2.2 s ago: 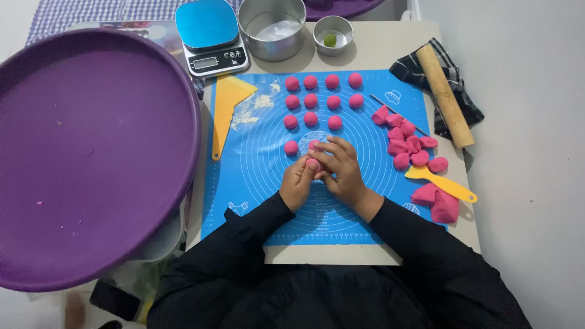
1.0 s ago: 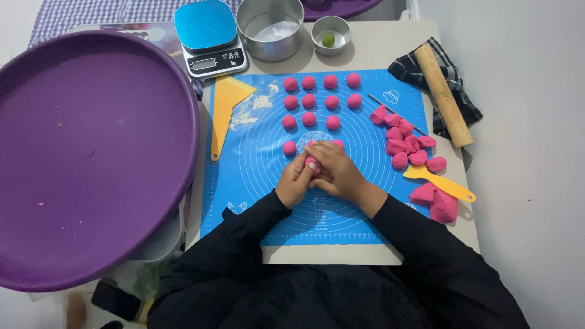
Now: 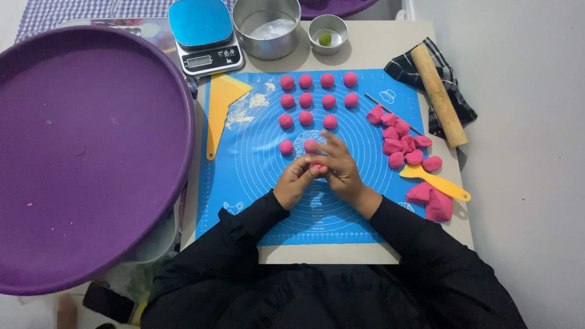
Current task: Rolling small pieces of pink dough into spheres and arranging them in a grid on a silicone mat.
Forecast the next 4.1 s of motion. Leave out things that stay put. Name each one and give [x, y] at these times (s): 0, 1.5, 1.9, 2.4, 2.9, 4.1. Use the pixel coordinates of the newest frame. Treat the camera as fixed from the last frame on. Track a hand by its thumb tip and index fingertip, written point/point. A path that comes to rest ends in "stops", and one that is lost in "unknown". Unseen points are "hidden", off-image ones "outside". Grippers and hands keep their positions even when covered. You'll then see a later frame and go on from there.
left hand: [316, 166]/[323, 157] [345, 223]/[337, 165] [345, 231]/[338, 167] stops
right hand: [317, 172]/[304, 157] [357, 204]/[361, 177] [318, 194]/[328, 157] [359, 227]/[367, 192] [336, 182]/[348, 144] [342, 185]/[353, 148]

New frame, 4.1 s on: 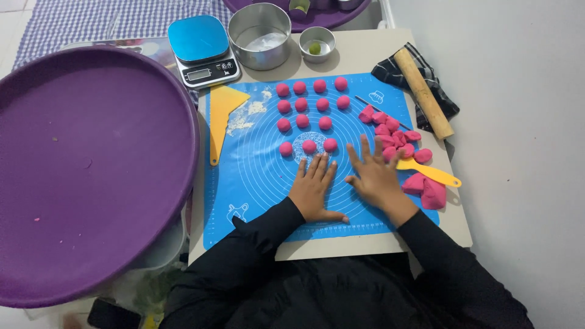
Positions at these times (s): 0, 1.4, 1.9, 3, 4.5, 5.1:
left hand: [348, 220]/[335, 163] [348, 217]/[335, 163] [344, 211]/[335, 164] [349, 212]/[333, 161] [318, 161]/[329, 168] [316, 161]/[329, 165]
right hand: [341, 180]/[348, 146] [361, 186]/[367, 154] [332, 247]/[332, 199] [363, 216]/[373, 180] [332, 216]/[327, 187] [374, 183]/[377, 160]

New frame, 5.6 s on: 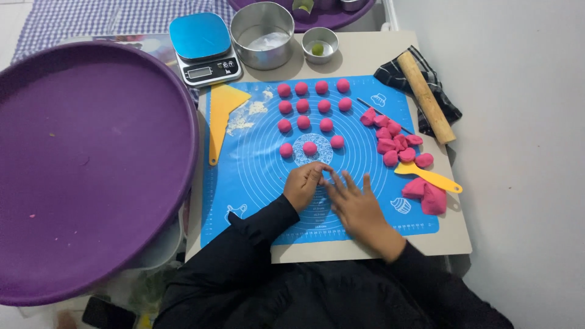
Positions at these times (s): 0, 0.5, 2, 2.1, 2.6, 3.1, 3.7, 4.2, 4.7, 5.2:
pink dough ball: hidden hidden hidden hidden hidden hidden [359, 144] [378, 118] [352, 123] [349, 124]
left hand: [320, 162]/[331, 170] [319, 164]/[331, 164] [318, 163]/[330, 163] [319, 163]/[330, 163] [318, 163]/[330, 163] [319, 162]/[329, 162] [320, 164]/[329, 161] [316, 162]/[326, 160] [302, 155]/[313, 152] [303, 154]/[314, 152]
right hand: [331, 205]/[322, 182] [372, 203]/[373, 181] [346, 186]/[355, 153] [360, 184]/[367, 153] [372, 225]/[368, 214] [335, 159]/[349, 162] [344, 143]/[344, 137] [374, 122]/[374, 114] [346, 131]/[345, 116] [344, 130]/[347, 118]

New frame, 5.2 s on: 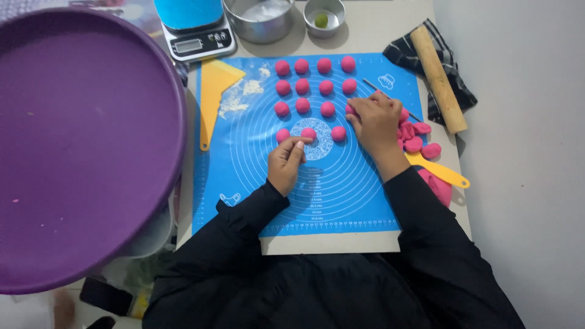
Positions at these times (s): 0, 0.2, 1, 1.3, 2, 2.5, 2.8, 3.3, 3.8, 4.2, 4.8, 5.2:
pink dough piece: [376, 98] [377, 98] [383, 98] [408, 91] [319, 153] [314, 154] [315, 154] [320, 158] [318, 158] [320, 166] [315, 163] [321, 162]
thin metal stick: [392, 101] [392, 101] [393, 102] [396, 100] [412, 92] stops
left hand: [299, 142]/[311, 140] [301, 142]/[313, 140] [302, 142]/[314, 140] [302, 141]/[314, 139] [326, 164]/[322, 140] [319, 154]/[323, 151] [316, 154]/[319, 157] [326, 162]/[324, 164] [313, 159]/[318, 160] [332, 176]/[326, 174] [318, 163]/[319, 174] [318, 168]/[329, 159]
right hand: [346, 114]/[349, 101] [351, 109]/[360, 96] [383, 99]/[381, 93] [398, 93]/[404, 80] [317, 156]/[316, 155] [312, 162]/[309, 158] [312, 168]/[309, 140] [319, 180]/[309, 145] [314, 180]/[308, 145] [315, 184]/[306, 152] [310, 185]/[303, 153] [312, 172]/[307, 152]

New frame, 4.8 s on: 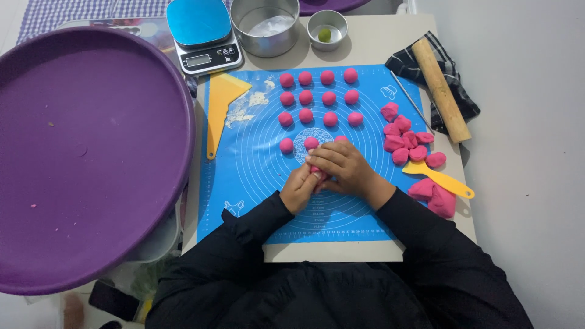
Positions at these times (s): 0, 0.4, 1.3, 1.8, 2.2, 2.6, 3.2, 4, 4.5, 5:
pink dough piece: [316, 170] [322, 169] [322, 165] [319, 166] [325, 167] [320, 167] [325, 161] [318, 156] [318, 162] [331, 159]
left hand: [320, 170]/[322, 181] [320, 175]/[331, 167] [316, 165]/[328, 160] [321, 166]/[325, 164] [327, 170]/[329, 161] [321, 167]/[324, 166] [323, 165]/[321, 162] [317, 163]/[320, 149] [315, 160]/[324, 154] [325, 171]/[325, 144]
right hand: [312, 192]/[305, 160] [314, 179]/[309, 159] [323, 177]/[311, 160] [317, 183]/[310, 157] [321, 175]/[316, 161] [324, 180]/[318, 151] [321, 162]/[324, 156] [320, 166]/[320, 158] [312, 175]/[307, 144] [323, 160]/[315, 148]

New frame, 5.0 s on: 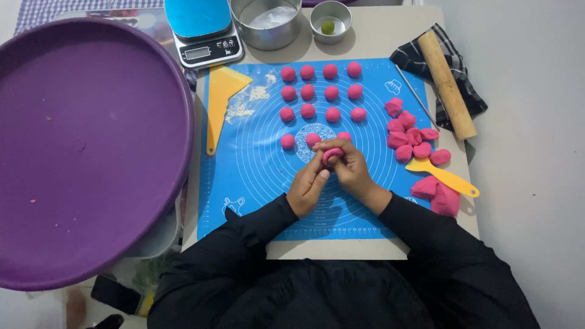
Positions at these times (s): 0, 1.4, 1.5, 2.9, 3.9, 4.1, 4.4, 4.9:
pink dough piece: [333, 156] [326, 159] [327, 160] [330, 157] [331, 173] [325, 170] stops
left hand: [327, 169]/[327, 141] [319, 159]/[323, 154] [321, 159]/[325, 156] [322, 169]/[334, 162] [331, 173]/[336, 174] [330, 172]/[334, 161] [331, 172]/[329, 163] [329, 168]/[329, 171]
right hand: [325, 157]/[317, 145] [321, 179]/[314, 141] [324, 178]/[315, 146] [325, 158]/[314, 157] [331, 186]/[309, 165] [332, 194]/[303, 155] [320, 197]/[303, 147] [309, 176]/[308, 152]

